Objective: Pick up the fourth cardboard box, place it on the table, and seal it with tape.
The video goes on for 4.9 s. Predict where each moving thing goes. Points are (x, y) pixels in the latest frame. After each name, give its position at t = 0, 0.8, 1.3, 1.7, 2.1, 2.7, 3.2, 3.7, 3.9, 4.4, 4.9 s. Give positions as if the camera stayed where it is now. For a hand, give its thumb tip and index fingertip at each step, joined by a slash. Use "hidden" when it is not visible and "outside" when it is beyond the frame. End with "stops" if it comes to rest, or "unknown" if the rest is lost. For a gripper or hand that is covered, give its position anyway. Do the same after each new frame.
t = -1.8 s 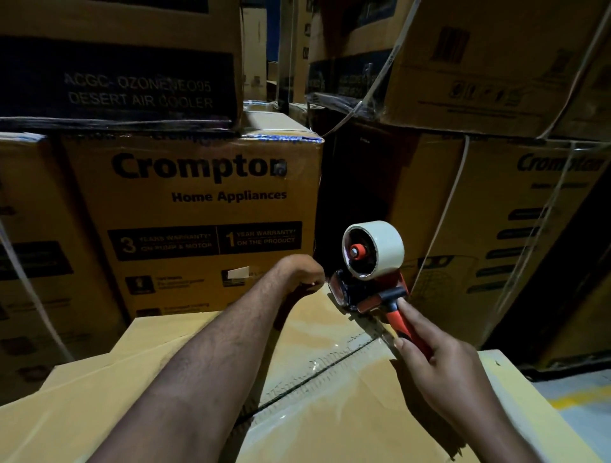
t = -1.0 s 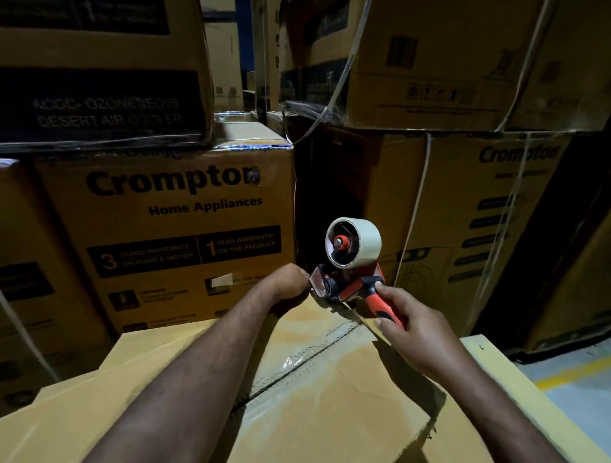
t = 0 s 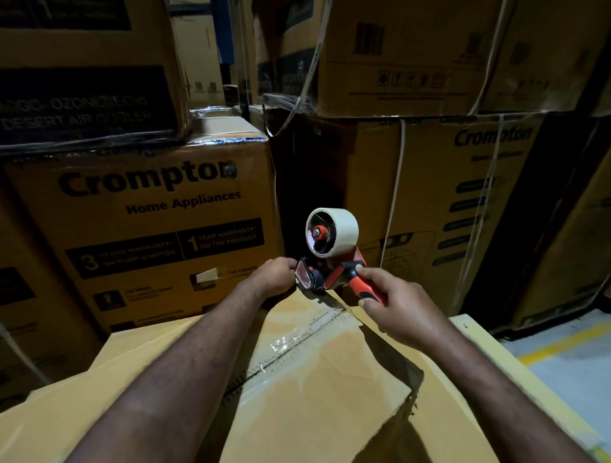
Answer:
red tape dispenser: (336, 264) (380, 293) (394, 299) (432, 329) (438, 339) (536, 381) (568, 421) outside outside (530, 444) (451, 420)
cardboard box marked BOAT: (267, 382) (250, 402) (237, 412) (231, 425) (227, 436) outside outside outside outside outside outside
left hand: (296, 269)/(302, 275) (302, 267)/(308, 263) (334, 285)/(334, 275) (334, 280)/(332, 277) (359, 298)/(359, 291) (367, 312)/(362, 312) (363, 314)/(364, 327) (355, 309)/(356, 320) (364, 308)/(358, 299) (418, 366)/(387, 347) outside/(361, 427)
right hand: (362, 297)/(359, 260) (413, 334)/(402, 290) (420, 338)/(408, 292) (475, 381)/(455, 325) (479, 383)/(458, 328) (532, 419)/(511, 352) outside/(555, 407) outside outside outside/(526, 442) (460, 455)/(448, 415)

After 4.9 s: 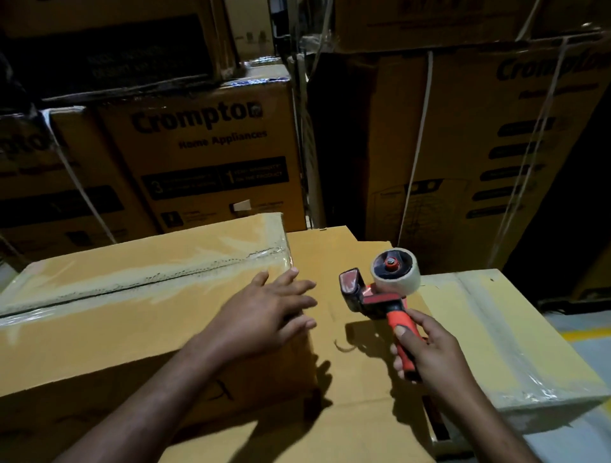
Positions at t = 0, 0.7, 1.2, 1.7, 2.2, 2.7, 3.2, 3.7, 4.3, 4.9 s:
red tape dispenser: (387, 297) (329, 309) stops
cardboard box marked BOAT: (158, 320) (146, 310) (160, 303) (160, 303) (160, 303) (160, 303) (160, 303) (160, 303) (115, 335) (141, 349)
left hand: (316, 318)/(320, 296) (290, 272)/(297, 244) (290, 247)/(268, 222) (290, 230)/(275, 221) (287, 218)/(287, 216) (281, 216)/(284, 216) (287, 211)/(284, 210) (293, 232)/(291, 216) (218, 370)/(182, 328) (155, 420)/(57, 402)
right hand: (398, 330)/(400, 307) (325, 332)/(326, 323) (249, 287)/(270, 250) (250, 286)/(276, 249) (275, 236)/(280, 235) (283, 266)/(284, 272) (272, 315)/(280, 284) (267, 314)/(287, 285) (232, 390)/(227, 393) (233, 273)/(237, 267)

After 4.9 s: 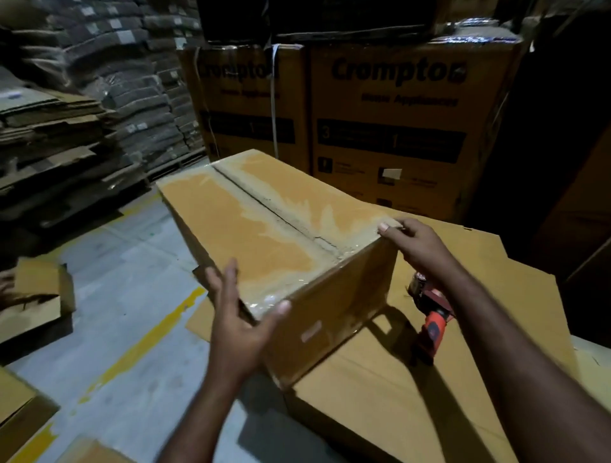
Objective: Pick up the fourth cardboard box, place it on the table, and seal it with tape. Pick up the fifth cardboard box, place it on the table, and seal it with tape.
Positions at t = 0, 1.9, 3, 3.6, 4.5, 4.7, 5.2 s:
cardboard box marked BOAT: (282, 253) outside outside outside hidden hidden hidden
left hand: (292, 303)/(239, 256) outside outside outside outside outside outside

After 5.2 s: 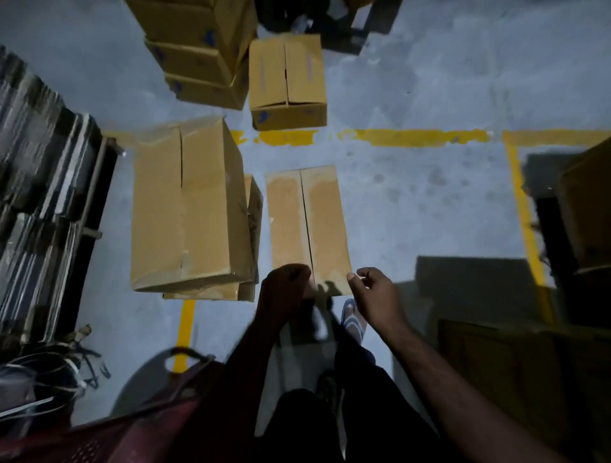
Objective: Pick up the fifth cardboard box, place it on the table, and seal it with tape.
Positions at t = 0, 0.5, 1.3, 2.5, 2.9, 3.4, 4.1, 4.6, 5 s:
cardboard box with barcode labels: (307, 229) (306, 228) (327, 231) outside hidden hidden hidden hidden hidden
left hand: (310, 269)/(312, 274) (295, 284)/(287, 278) (305, 196)/(286, 186) unknown
right hand: (347, 273)/(354, 274) (337, 273)/(349, 275) (344, 201)/(360, 182) unknown

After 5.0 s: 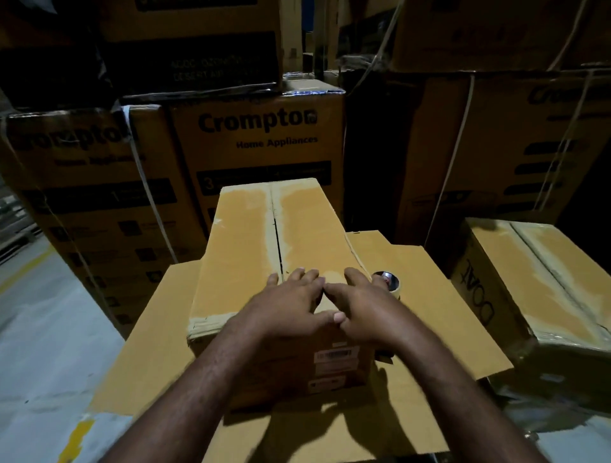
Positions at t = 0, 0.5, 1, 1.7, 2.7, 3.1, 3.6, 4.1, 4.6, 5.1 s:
red tape dispenser: (387, 285) (387, 285) (378, 303) (375, 198) (331, 199) (337, 201) (342, 195) (344, 194) (350, 193) (343, 196)
cardboard box with barcode labels: (279, 286) (281, 286) (270, 275) (276, 265) stops
left hand: (340, 311)/(327, 274) (354, 312)/(352, 263) (347, 320)/(377, 271) (328, 195)/(327, 204) (256, 181)/(263, 186) (247, 192)/(251, 194) (251, 193)/(253, 192) (252, 192)/(254, 187) (255, 197)/(262, 205) (248, 190)/(252, 186)
right hand: (339, 314)/(322, 282) (367, 282)/(363, 280) (372, 313)/(385, 318) (377, 238)/(402, 198) (294, 235)/(306, 200) (276, 231)/(289, 198) (276, 222)/(288, 190) (280, 219)/(289, 187) (285, 220)/(302, 190) (284, 219)/(300, 192)

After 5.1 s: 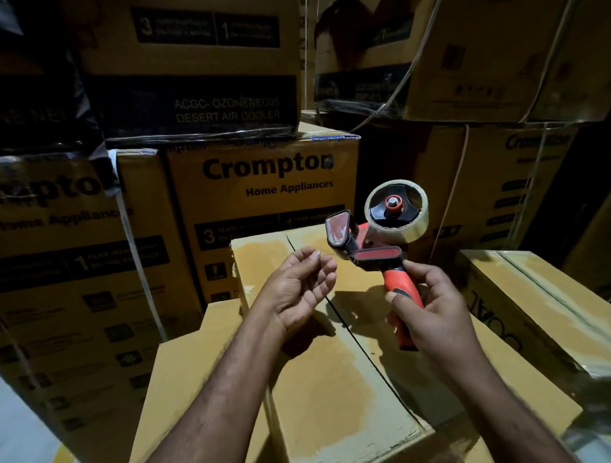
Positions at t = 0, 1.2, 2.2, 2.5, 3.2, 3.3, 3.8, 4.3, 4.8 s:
red tape dispenser: (384, 246) (366, 264) (356, 274) (348, 256) (312, 229) (318, 227) (305, 236) (313, 231) (310, 230)
left hand: (321, 258)/(319, 251) (318, 289)/(332, 289) (307, 284)/(320, 278) (294, 260)/(304, 254) (278, 218)/(282, 223) (278, 218)/(283, 221) (271, 230)/(278, 224) (283, 214)/(290, 224) (277, 233)/(288, 228)
right hand: (391, 295)/(404, 261) (370, 323)/(382, 282) (370, 335)/(374, 293) (361, 316)/(366, 275) (321, 261)/(324, 235) (324, 260)/(330, 235) (316, 269)/(316, 243) (320, 263)/(322, 241) (320, 266)/(320, 237)

